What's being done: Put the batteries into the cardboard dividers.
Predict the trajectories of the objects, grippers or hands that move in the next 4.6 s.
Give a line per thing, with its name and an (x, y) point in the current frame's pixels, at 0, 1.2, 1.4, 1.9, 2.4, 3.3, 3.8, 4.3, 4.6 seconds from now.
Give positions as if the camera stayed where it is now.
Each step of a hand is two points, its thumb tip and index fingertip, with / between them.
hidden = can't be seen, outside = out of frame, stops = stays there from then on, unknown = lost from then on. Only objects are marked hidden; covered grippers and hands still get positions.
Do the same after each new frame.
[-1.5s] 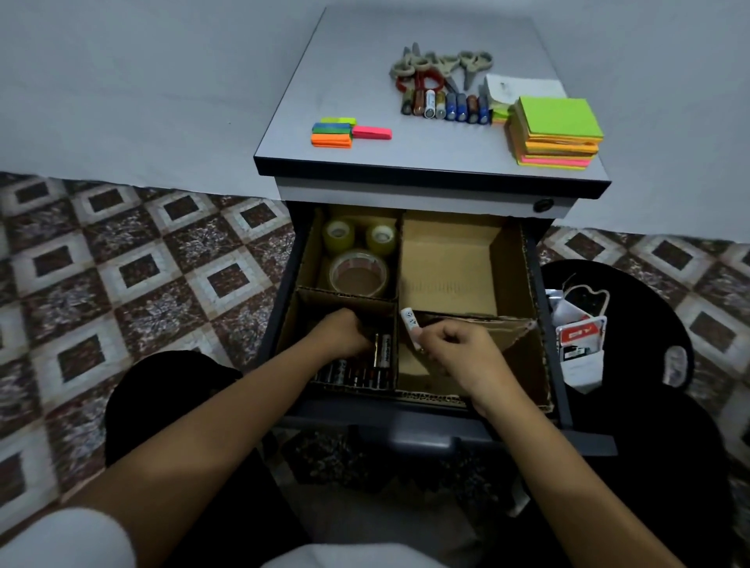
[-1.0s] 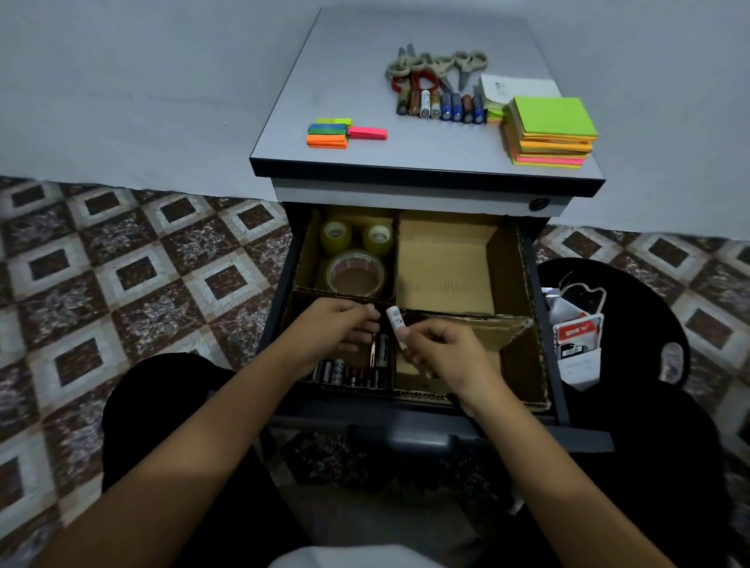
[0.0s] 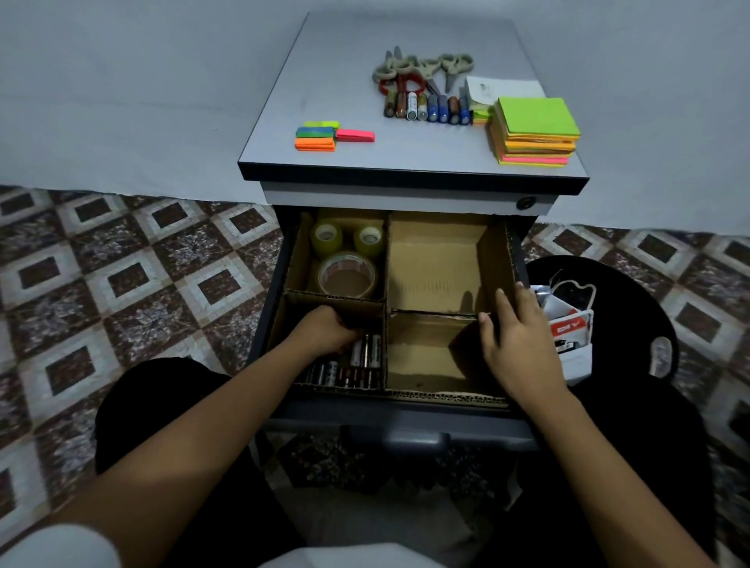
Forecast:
green-gold battery: (390, 103) (390, 103) (390, 103) (390, 103) (377, 104) (357, 104) (360, 79) (369, 199) (349, 315)
brown battery: (401, 104) (401, 104) (401, 104) (401, 104) (400, 103) (395, 85) (392, 74) (406, 166) (393, 280)
left hand: (360, 336)/(356, 342) (393, 218)/(393, 212) (397, 123)/(395, 128) (379, 98)/(376, 90) (373, 111)/(371, 107) (362, 102)/(354, 105) (361, 85)/(356, 87) (369, 201)/(369, 206) (349, 317)/(347, 324)
right hand: (484, 314)/(500, 304) (458, 206)/(458, 190) (455, 131)/(454, 127) (437, 77)/(443, 87) (403, 93)/(420, 83) (392, 87)/(404, 76) (394, 72)/(411, 69) (400, 168)/(408, 179) (391, 280)/(389, 289)

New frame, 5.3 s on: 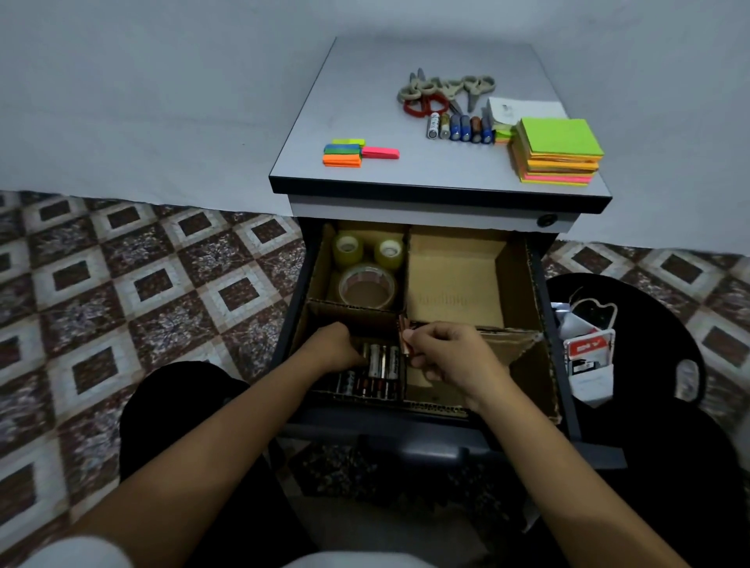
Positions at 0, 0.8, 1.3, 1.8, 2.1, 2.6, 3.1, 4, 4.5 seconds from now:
brown battery: (404, 335) (394, 342) (357, 359) stops
white and gray battery: (434, 125) (434, 125) (434, 125) (434, 125) (434, 125) (434, 125) (434, 125) (426, 120) (404, 104)
left hand: (365, 361)/(354, 358) (390, 326)/(393, 331) (362, 339)/(354, 346) (358, 348)/(353, 350) (356, 353)/(351, 352) (366, 344)/(358, 340) (426, 177)/(423, 173) (424, 125)/(423, 111) (405, 103)/(401, 98)
right hand: (401, 331)/(401, 341) (394, 336)/(389, 348) (515, 335)/(524, 321) (508, 343)/(522, 315) (509, 344)/(523, 316) (511, 337)/(522, 309) (499, 196)/(495, 190) (460, 107)/(465, 116) (422, 111)/(456, 90)

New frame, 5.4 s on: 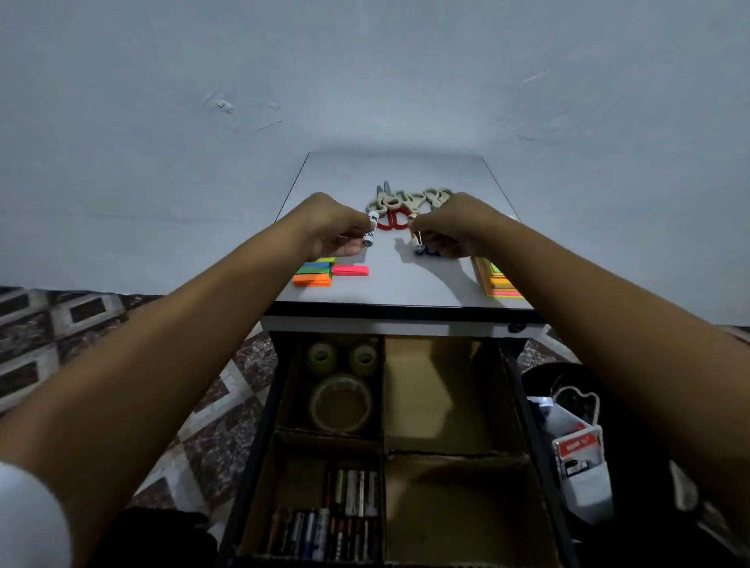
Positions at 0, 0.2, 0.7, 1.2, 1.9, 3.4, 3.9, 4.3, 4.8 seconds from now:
white and gray battery: (370, 228) (380, 274) (340, 470) (320, 478) (318, 484) stops
gold and white battery: (416, 238) (415, 273) (401, 436) (398, 462) (350, 478) (308, 481) stops
left hand: (371, 227)/(367, 229) (380, 275)/(377, 276) (339, 469)/(336, 479) (317, 476)/(309, 490) (288, 425)/(295, 410) (282, 412)/(272, 380) (292, 403)/(287, 371) (371, 306)/(372, 287) (411, 229)/(398, 223)
right hand: (409, 228)/(424, 230) (407, 267)/(419, 277) (393, 429)/(399, 443) (391, 456)/(391, 464) (343, 473)/(346, 482) (317, 477)/(324, 479) (315, 445)/(323, 442) (401, 304)/(410, 305) (455, 221)/(460, 229)

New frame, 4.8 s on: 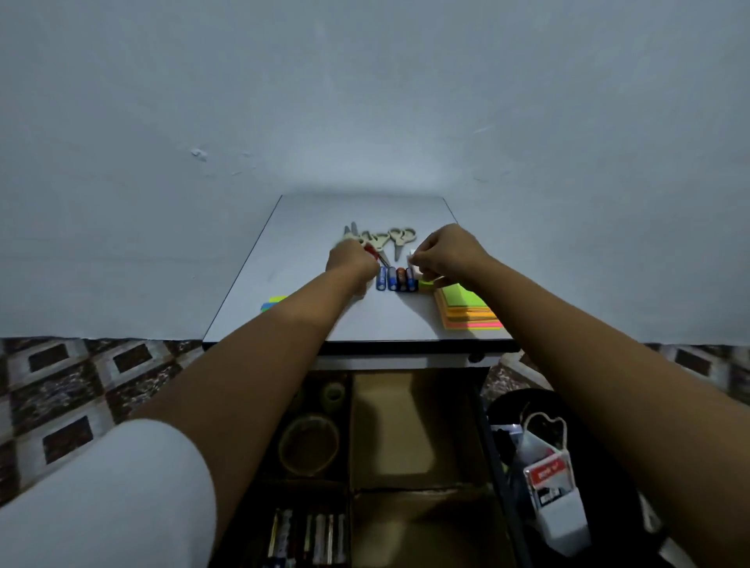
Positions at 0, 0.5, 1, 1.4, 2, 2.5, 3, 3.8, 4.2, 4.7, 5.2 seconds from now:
blue battery: (381, 278) (371, 281) (354, 270) (349, 269) (312, 340) (239, 479) (235, 484) (264, 487) (266, 528) (253, 541) (252, 538)
blue battery: (393, 279) (393, 279) (393, 283) (393, 280) (349, 331) (268, 519) (263, 535) hidden hidden hidden (262, 528)
left hand: (373, 268)/(361, 262) (373, 282)/(371, 271) (356, 267)/(352, 270) (354, 265)/(347, 268) (311, 340)/(311, 347) (240, 482)/(240, 487) (233, 490)/(232, 492) (257, 490)/(258, 478) (243, 449)/(241, 419) stops
right hand: (411, 260)/(417, 266) (402, 262)/(410, 260) (375, 273)/(400, 262) (384, 269)/(395, 258) (338, 324)/(354, 336) (260, 515)/(275, 521) (264, 532)/(269, 534) (260, 485)/(254, 499) (263, 514)/(270, 525) (260, 524)/(276, 517) (257, 537)/(278, 523)

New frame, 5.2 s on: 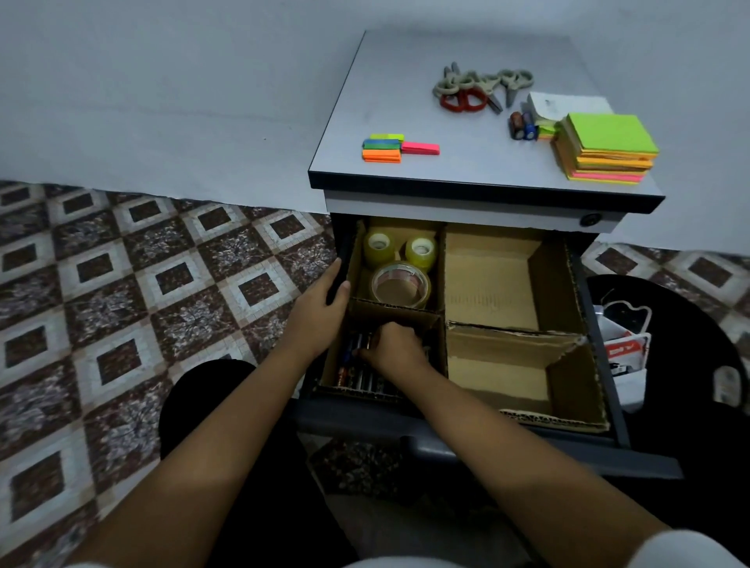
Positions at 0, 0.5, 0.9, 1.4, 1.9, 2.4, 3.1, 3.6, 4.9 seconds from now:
left hand: (347, 280)/(338, 254) (347, 279)/(338, 254) (348, 279)/(339, 254) (348, 280)/(338, 254) (348, 279)/(339, 254) (347, 280)/(338, 254) (347, 279)/(340, 254) (348, 280)/(339, 253) (520, 124)/(514, 118)
right hand: (355, 351)/(370, 346) (343, 358)/(366, 346) (345, 362)/(365, 347) (352, 359)/(365, 343) (349, 361)/(365, 341) (341, 354)/(354, 352) (348, 354)/(360, 354) (353, 348)/(367, 356) (572, 89)/(568, 99)

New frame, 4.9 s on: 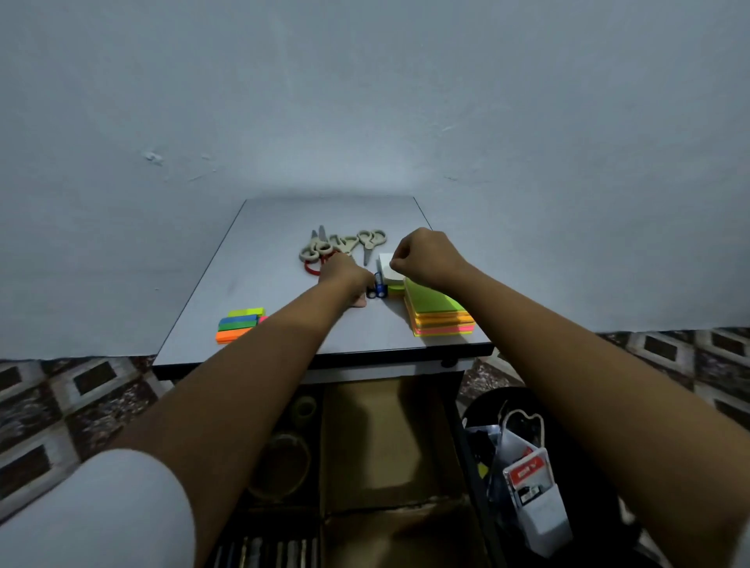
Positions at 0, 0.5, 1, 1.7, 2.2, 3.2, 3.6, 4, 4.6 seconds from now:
copper and black battery: (371, 287) (354, 294) (342, 287) (322, 279) (297, 409) hidden hidden hidden hidden
blue and silver battery: (381, 285) (380, 286) (367, 288) (345, 246) (315, 403) (316, 553) (310, 544) (288, 555) outside
left hand: (372, 284)/(363, 282) (357, 289)/(355, 289) (346, 283)/(342, 283) (324, 276)/(321, 276) (297, 412)/(297, 414) (298, 557)/(300, 564) (295, 512)/(306, 527) (289, 523)/(289, 534) (295, 556)/(290, 557)
right hand: (401, 260)/(403, 265) (386, 274)/(386, 273) (366, 275)/(376, 273) (336, 238)/(360, 249) (313, 399)/(322, 419) (316, 550)/outside (310, 538)/(311, 539) (344, 524)/(347, 506) (422, 505)/(439, 455)

